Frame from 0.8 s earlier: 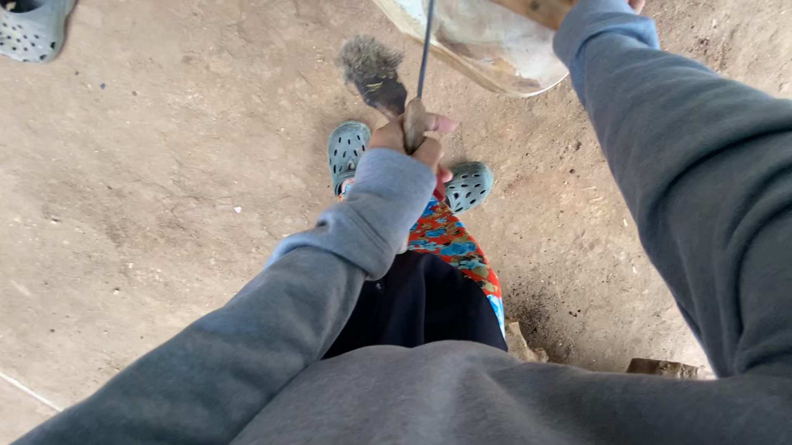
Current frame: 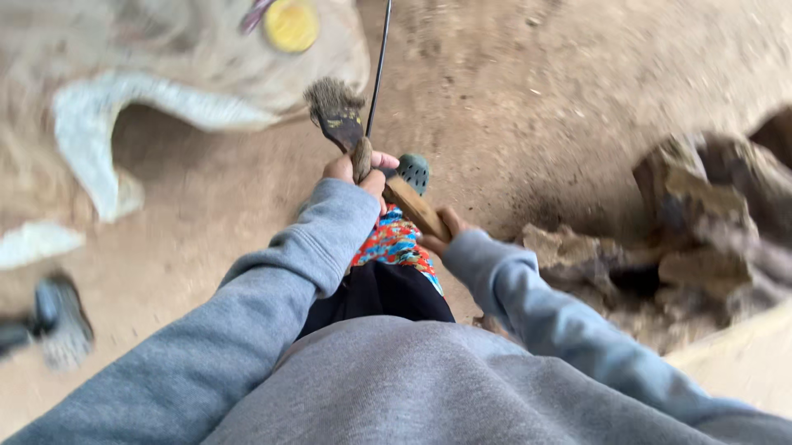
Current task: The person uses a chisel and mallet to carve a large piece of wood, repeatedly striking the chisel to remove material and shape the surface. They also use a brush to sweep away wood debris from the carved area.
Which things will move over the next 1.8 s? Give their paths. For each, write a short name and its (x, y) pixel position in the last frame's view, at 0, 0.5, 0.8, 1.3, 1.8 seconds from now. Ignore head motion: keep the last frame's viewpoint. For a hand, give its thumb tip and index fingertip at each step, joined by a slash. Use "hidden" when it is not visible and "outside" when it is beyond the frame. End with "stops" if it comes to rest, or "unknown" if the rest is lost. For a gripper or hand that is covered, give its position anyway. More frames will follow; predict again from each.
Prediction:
worn paintbrush: (340, 124) (593, 198) (701, 257) (706, 234) (733, 224)
thin metal chisel with short wooden handle: (370, 117) (618, 217) (718, 287) (703, 267) (737, 255)
long wooden-handled carving blade: (415, 206) (580, 364) (618, 443) (573, 432) (542, 394)
left hand: (378, 175)/(392, 165) (561, 251)/(576, 260) (648, 301)/(655, 312) (650, 244)/(646, 256) (688, 234)/(682, 247)
right hand: (415, 237)/(431, 213) (571, 369)/(560, 371) (625, 437)/(604, 427) (612, 436)/(594, 417) (565, 392)/(551, 371)

